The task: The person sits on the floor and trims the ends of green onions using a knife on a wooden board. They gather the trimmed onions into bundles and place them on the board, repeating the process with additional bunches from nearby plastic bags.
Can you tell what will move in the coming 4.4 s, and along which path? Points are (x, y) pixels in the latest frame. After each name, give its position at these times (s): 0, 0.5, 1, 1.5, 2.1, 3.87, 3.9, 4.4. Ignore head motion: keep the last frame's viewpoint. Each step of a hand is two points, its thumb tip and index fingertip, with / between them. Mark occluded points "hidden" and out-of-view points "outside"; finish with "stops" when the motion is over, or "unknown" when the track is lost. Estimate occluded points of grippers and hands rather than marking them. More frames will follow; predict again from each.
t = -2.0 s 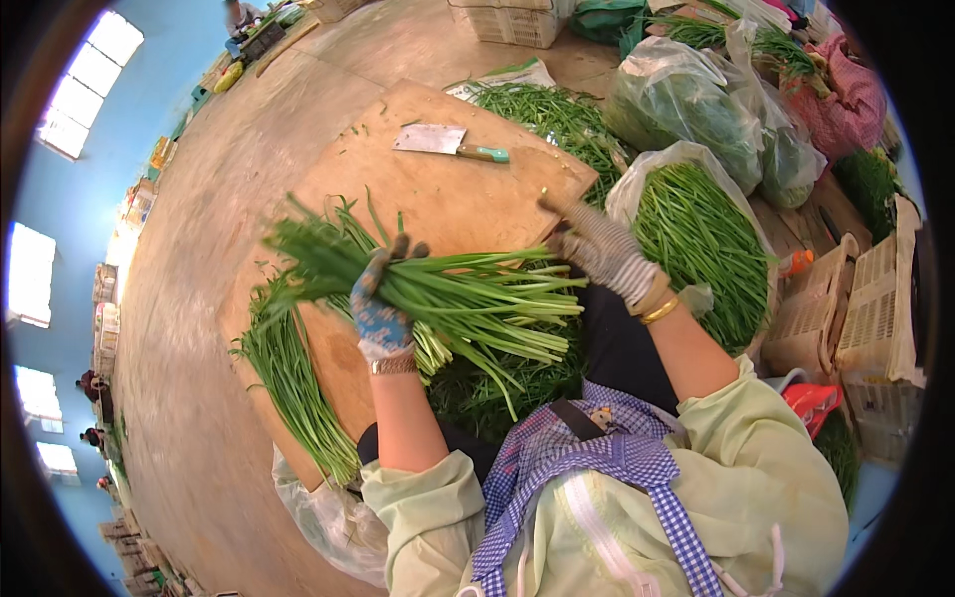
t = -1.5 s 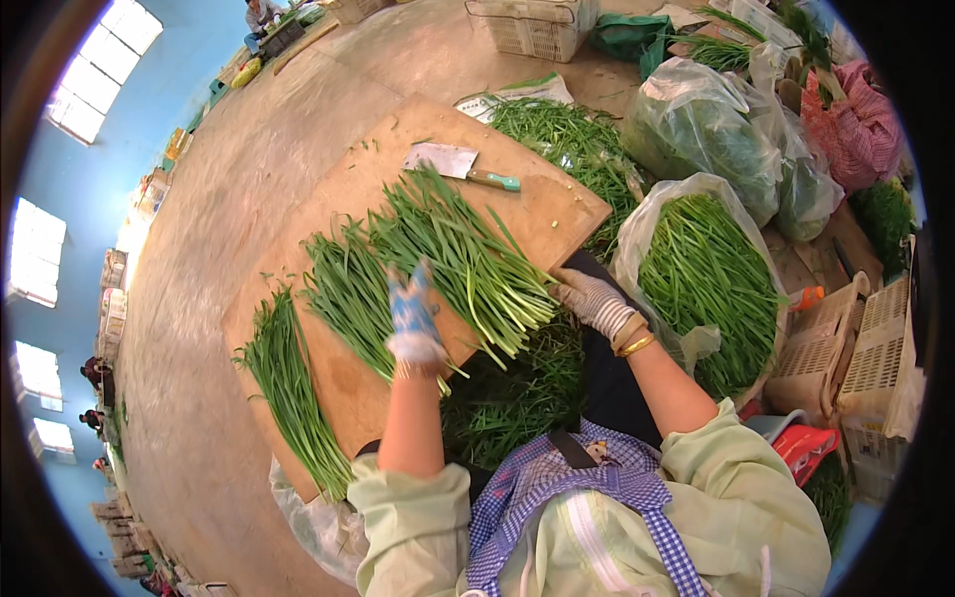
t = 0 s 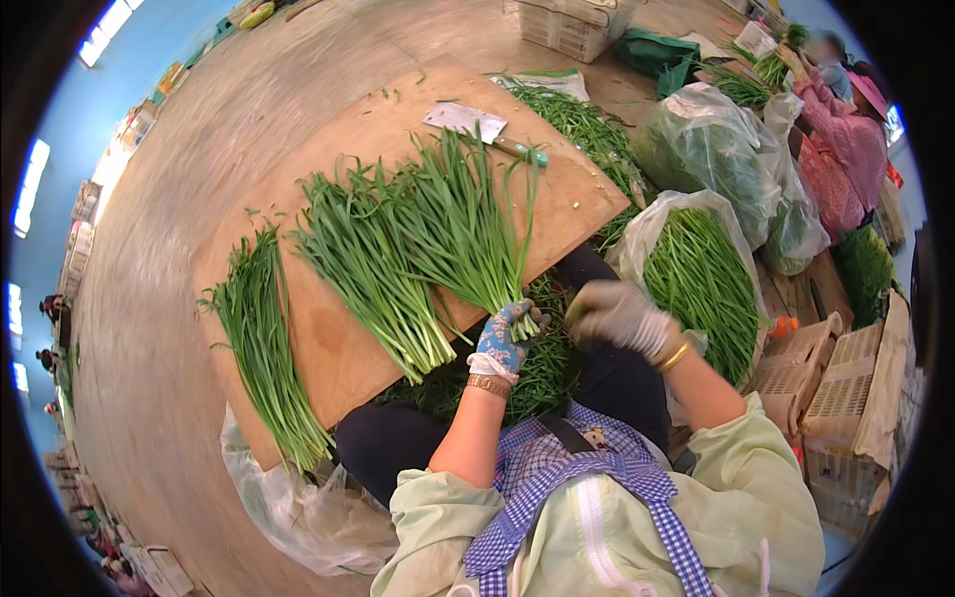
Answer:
left hand: (521, 307)/(525, 298) (506, 312)/(503, 297) (502, 301)/(505, 297) (513, 305)/(516, 297) (516, 296)/(529, 291) (510, 306)/(527, 292) (509, 306)/(527, 292) (498, 309)/(510, 300)
right hand: (584, 314)/(579, 305) (497, 310)/(512, 276) (543, 272)/(540, 261) (519, 280)/(530, 265) (524, 348)/(518, 336) (530, 282)/(534, 259) (533, 280)/(536, 257) (538, 286)/(542, 277)

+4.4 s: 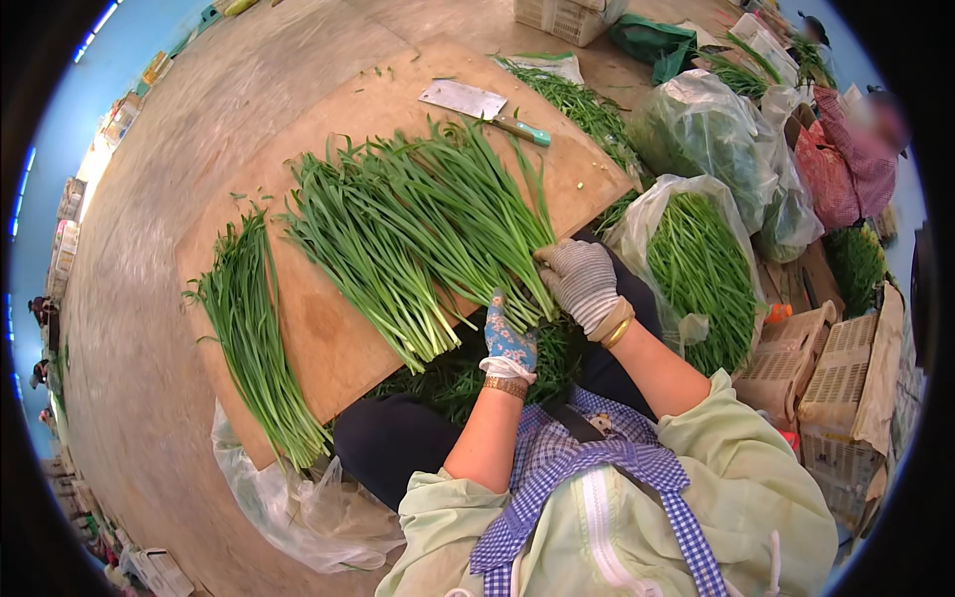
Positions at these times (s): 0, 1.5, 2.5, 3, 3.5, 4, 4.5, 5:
left hand: (498, 293)/(510, 284) (506, 283)/(504, 286) (502, 283)/(516, 282) (512, 285)/(519, 278) (509, 287)/(518, 276) (512, 288)/(517, 281) (512, 290)/(517, 284) (545, 306)/(542, 290)
right hand: (542, 269)/(545, 260) (568, 251)/(573, 230) (526, 276)/(537, 269) (525, 287)/(537, 275) (637, 265)/(631, 253) (523, 299)/(533, 293) (582, 300)/(573, 294) (503, 309)/(539, 237)

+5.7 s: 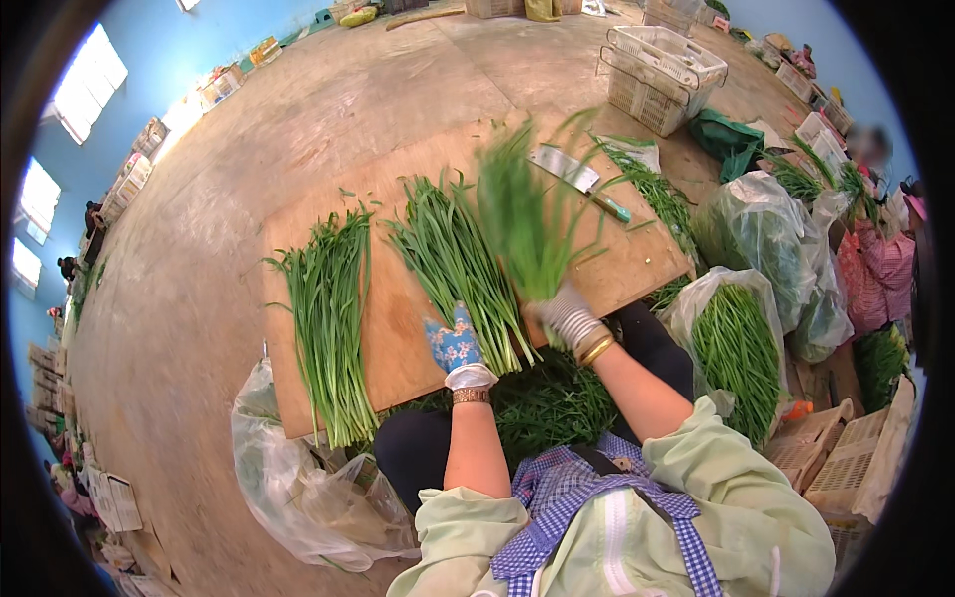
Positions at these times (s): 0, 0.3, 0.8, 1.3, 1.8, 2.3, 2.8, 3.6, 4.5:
bunch of green onions: (528, 231) (470, 265) (515, 303) (511, 303) (509, 319) (521, 182) (471, 176) (696, 310) (492, 278)
left hand: (459, 303)/(424, 310) (491, 315)/(450, 324) (504, 364)/(492, 365) (521, 354)/(517, 359) (512, 383)/(512, 381) (546, 323)/(526, 284) (501, 269)/(493, 250) (679, 339)/(685, 330) (460, 292)/(443, 298)
right hand: (527, 306)/(549, 271) (505, 350)/(540, 294) (559, 367)/(588, 338) (542, 336)/(530, 352) (539, 370)/(526, 361) (540, 328)/(535, 280) (506, 263)/(504, 244) (701, 316)/(689, 324) (559, 279)/(563, 267)

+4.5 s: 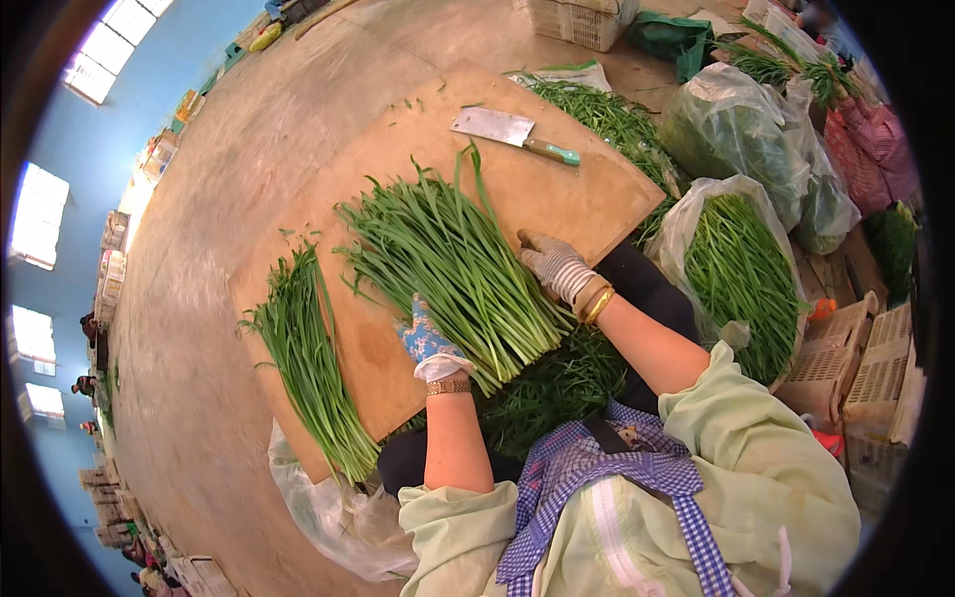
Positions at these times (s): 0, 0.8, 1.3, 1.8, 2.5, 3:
left hand: (418, 298)/(407, 305) (465, 294)/(404, 292) (461, 293)/(400, 294) (466, 290)/(405, 291) (465, 347)/(456, 360) (444, 312)/(409, 315)
right hand: (520, 252)/(523, 234) (525, 397)/(521, 387) (522, 322)/(518, 305) (497, 364)/(502, 358) (562, 292)/(567, 283) (488, 281)/(494, 264)

